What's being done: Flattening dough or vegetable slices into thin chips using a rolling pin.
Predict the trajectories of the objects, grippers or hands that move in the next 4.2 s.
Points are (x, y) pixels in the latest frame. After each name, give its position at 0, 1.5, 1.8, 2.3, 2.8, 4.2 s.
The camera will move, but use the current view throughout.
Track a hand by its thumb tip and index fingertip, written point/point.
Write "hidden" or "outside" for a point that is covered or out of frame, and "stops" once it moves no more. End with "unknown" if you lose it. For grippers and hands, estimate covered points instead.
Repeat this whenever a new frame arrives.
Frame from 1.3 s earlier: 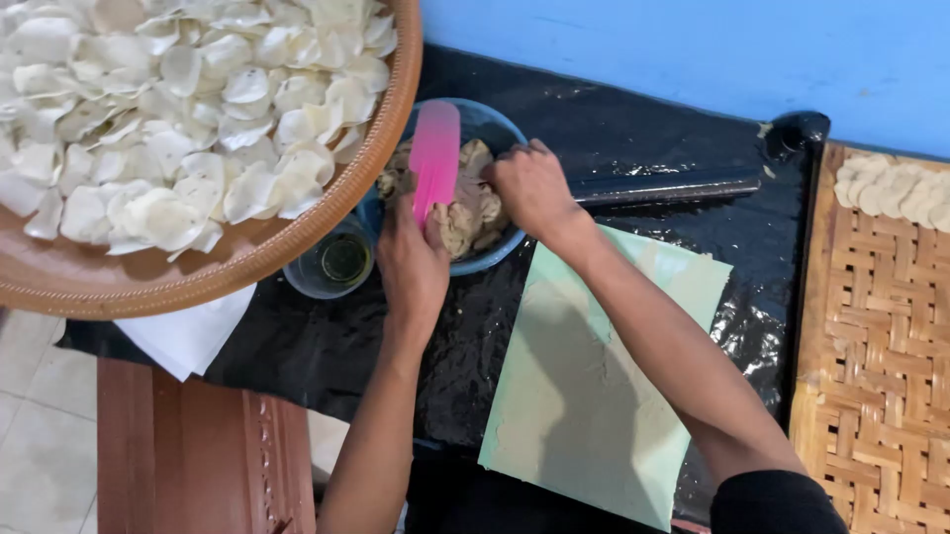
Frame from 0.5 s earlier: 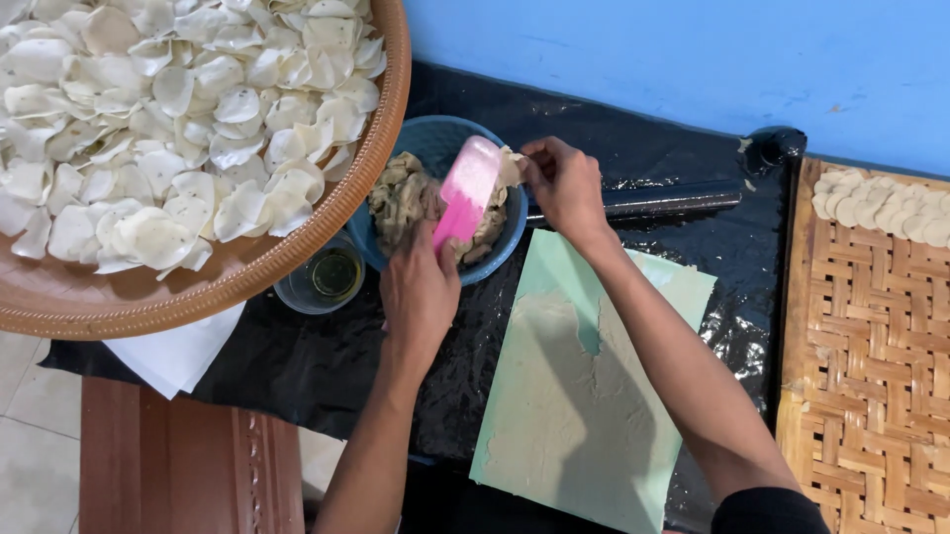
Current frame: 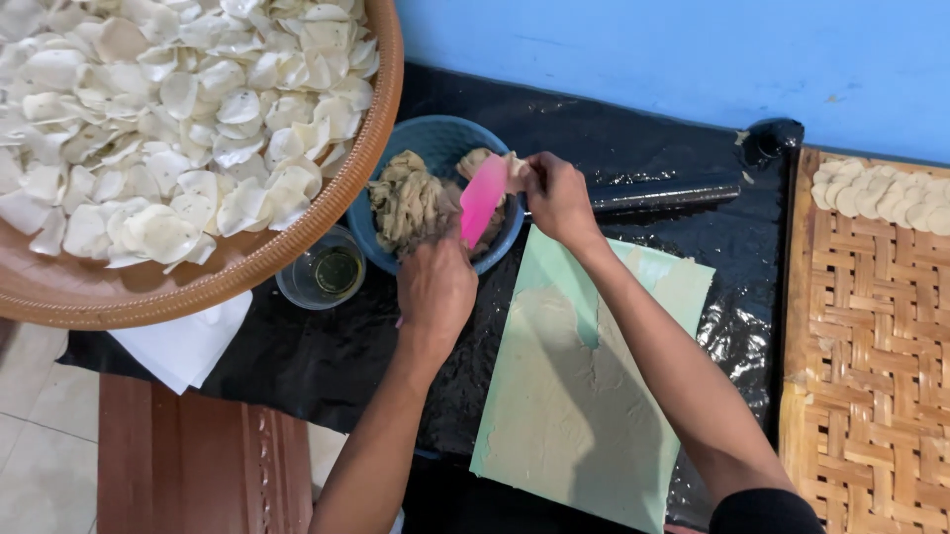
pink spatula: (471, 233) (427, 228) stops
black rolling pin: (629, 196) (638, 188) (634, 190) (635, 193) (666, 213) (625, 274)
small lump of dough: (514, 172) (638, 303) (635, 310) (633, 314) (615, 288) (615, 288)
left hand: (461, 245)/(457, 218) (582, 203)/(579, 179) (584, 206)/(581, 180) (579, 216)/(578, 184) (609, 250)/(610, 209) (626, 283)/(609, 227)
right hand: (525, 168)/(527, 167) (646, 298)/(642, 289) (640, 295)/(634, 280) (628, 301)/(632, 290) (660, 324)/(657, 303) (667, 287)/(697, 248)

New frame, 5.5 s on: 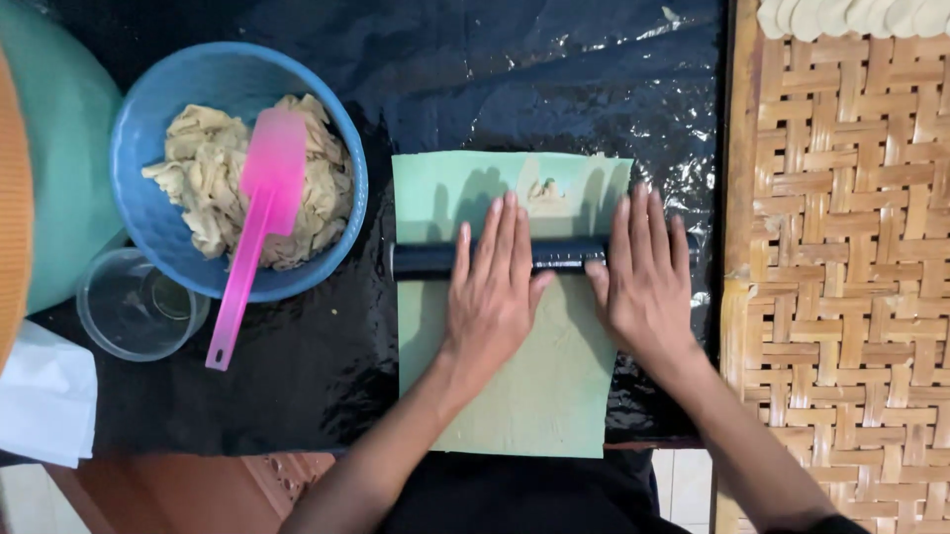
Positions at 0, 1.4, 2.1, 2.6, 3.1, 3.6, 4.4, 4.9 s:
black rolling pin: (534, 257) (534, 235) (547, 158) (554, 158) (585, 79) (558, 24) (542, 177) (546, 200)
thin dough scrap: hidden hidden hidden hidden (553, 117) (579, 204) (545, 210) hidden
left hand: (551, 275)/(518, 209) (549, 249)/(515, 181) (575, 76)/outside (544, 178)/(528, 122) (516, 79)/(493, 85) (490, 46)/(467, 47) (532, 221)/(494, 176) (534, 227)/(537, 172)
right hand: (590, 261)/(627, 199) (589, 221)/(617, 159) (639, 44)/(655, 9) outside (607, 126)/(611, 94) (582, 211)/(578, 192) (561, 238)/(552, 205) (600, 189)/(622, 138)

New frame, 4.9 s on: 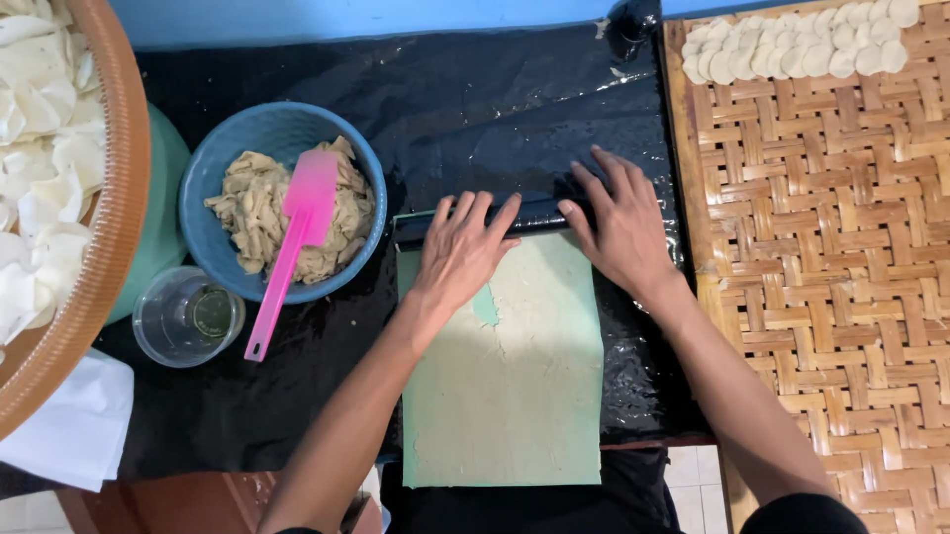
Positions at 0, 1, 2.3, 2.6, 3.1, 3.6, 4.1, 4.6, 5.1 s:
black rolling pin: (522, 218) (519, 195) (517, 162) (523, 152) (528, 151) stops
thin dough scrap: hidden hidden hidden (531, 160) (531, 160) (531, 160) (524, 154) (496, 268) (475, 292)
left hand: (515, 244)/(514, 196) (535, 175)/(500, 126) (517, 152)/(496, 123) (500, 134)/(478, 134) (500, 121)/(477, 127) (499, 117)/(475, 130) (498, 109)/(482, 129) (500, 111)/(481, 131) (505, 115)/(482, 132)
right hand: (565, 204)/(578, 162) (568, 157)/(586, 117) (564, 88)/(580, 53) (588, 126)/(601, 133) (570, 202)/(575, 203) (566, 186)/(567, 176) (537, 168)/(526, 146) (511, 274)/(508, 260) (482, 290)/(489, 277)

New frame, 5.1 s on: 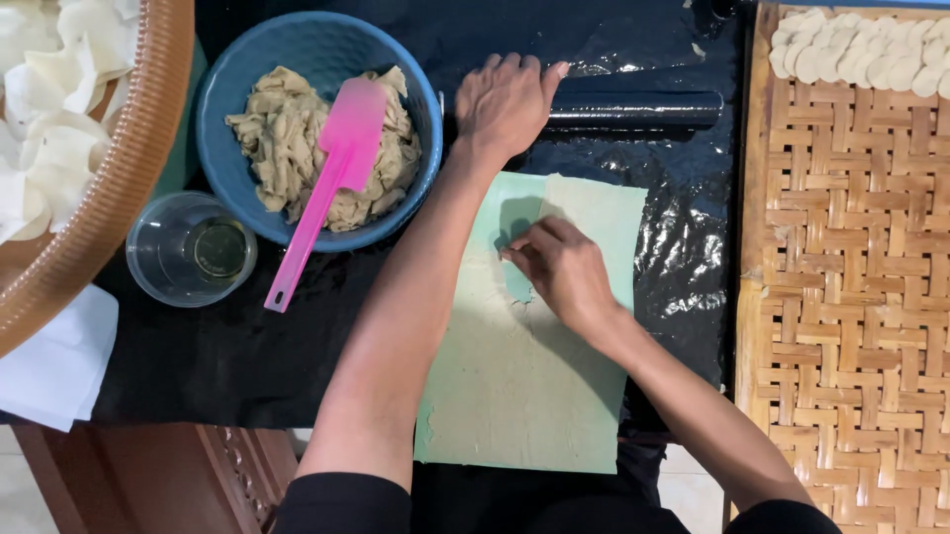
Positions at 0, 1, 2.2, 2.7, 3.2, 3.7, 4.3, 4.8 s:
black rolling pin: (582, 110) (571, 222) (571, 181) (607, 131) (474, 239) (437, 252) (410, 267) (465, 216)
thin dough scrap: (505, 255) hidden (516, 264) (516, 264) (505, 259) (507, 291) (518, 293) (559, 271)
left hand: (561, 68)/(528, 85) (549, 246)/(559, 202) (583, 132)/(552, 76) (585, 167)/(565, 120) (458, 286)/(444, 258) (419, 309)/(403, 283) (442, 317)/(390, 293) (482, 258)/(447, 224)
right hand: (510, 254)/(519, 242) (629, 239)/(653, 201) (616, 137)/(649, 91) (648, 172)/(653, 171) (507, 270)/(501, 251) (516, 294)/(516, 282) (520, 320)/(519, 294) (633, 224)/(682, 182)

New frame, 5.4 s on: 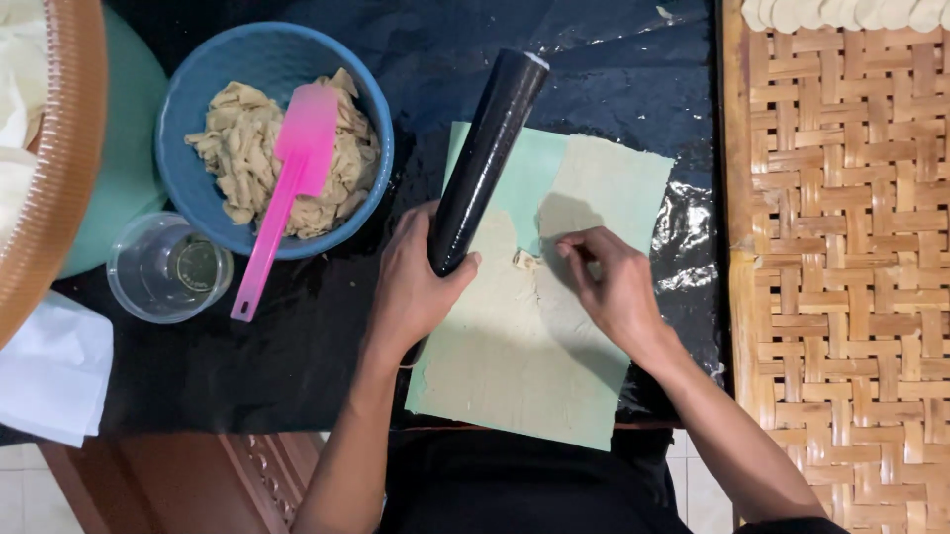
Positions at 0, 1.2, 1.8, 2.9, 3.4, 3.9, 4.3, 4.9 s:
black rolling pin: (465, 205) (517, 256) (518, 268) (530, 326) (524, 312) (521, 254) (531, 297) (533, 292)
left hand: (475, 256)/(443, 206) (540, 245)/(501, 184) (540, 259)/(504, 198) (536, 344)/(525, 292) (546, 305)/(509, 246) (555, 205)/(516, 140) (554, 288)/(526, 230) (560, 291)/(528, 228)
right hand: (567, 249)/(565, 240) (568, 231)/(601, 169) (568, 254)/(600, 197) (569, 317)/(586, 262) (560, 299)/(586, 245) (563, 204)/(593, 148) (562, 286)/(591, 232) (564, 279)/(597, 221)

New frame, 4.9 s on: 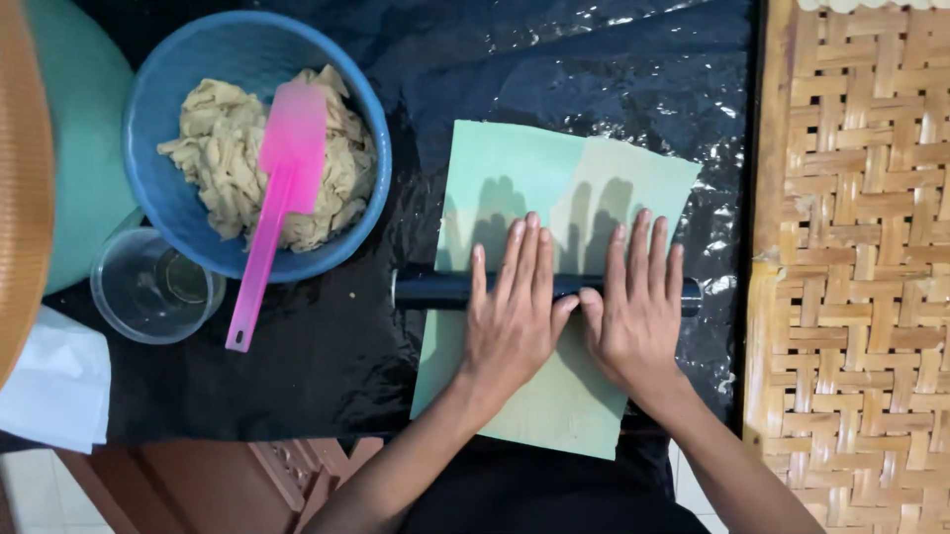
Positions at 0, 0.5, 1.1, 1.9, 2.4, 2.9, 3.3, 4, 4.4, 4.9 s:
pink spatula: (276, 205) (276, 205) (266, 200) (252, 235) (241, 235) (284, 211) (301, 183) (331, 195) (332, 231) (332, 245)
black rolling pin: (546, 294) (544, 223) (578, 265) stops
small lump of dough: hidden hidden hidden hidden hidden hidden hidden (408, 153) (395, 174) (406, 184)
left hand: (576, 300)/(544, 231) (593, 156)/(560, 80) (268, 230)/(243, 216) (257, 251)/(241, 234) (267, 227)/(255, 253) (312, 211)/(296, 227) (326, 170)/(309, 198) (334, 182)/(330, 218) (318, 238)/(319, 253) (321, 266)/(324, 267)
right hand: (580, 285)/(620, 222) (607, 147)/(654, 83) (499, 218)/(496, 194) (408, 131)/(441, 58) (381, 169)/(394, 95) (384, 165)/(401, 91) (386, 168)/(388, 93) (392, 185)/(405, 99) (417, 176)/(415, 158) (418, 186)/(423, 174)

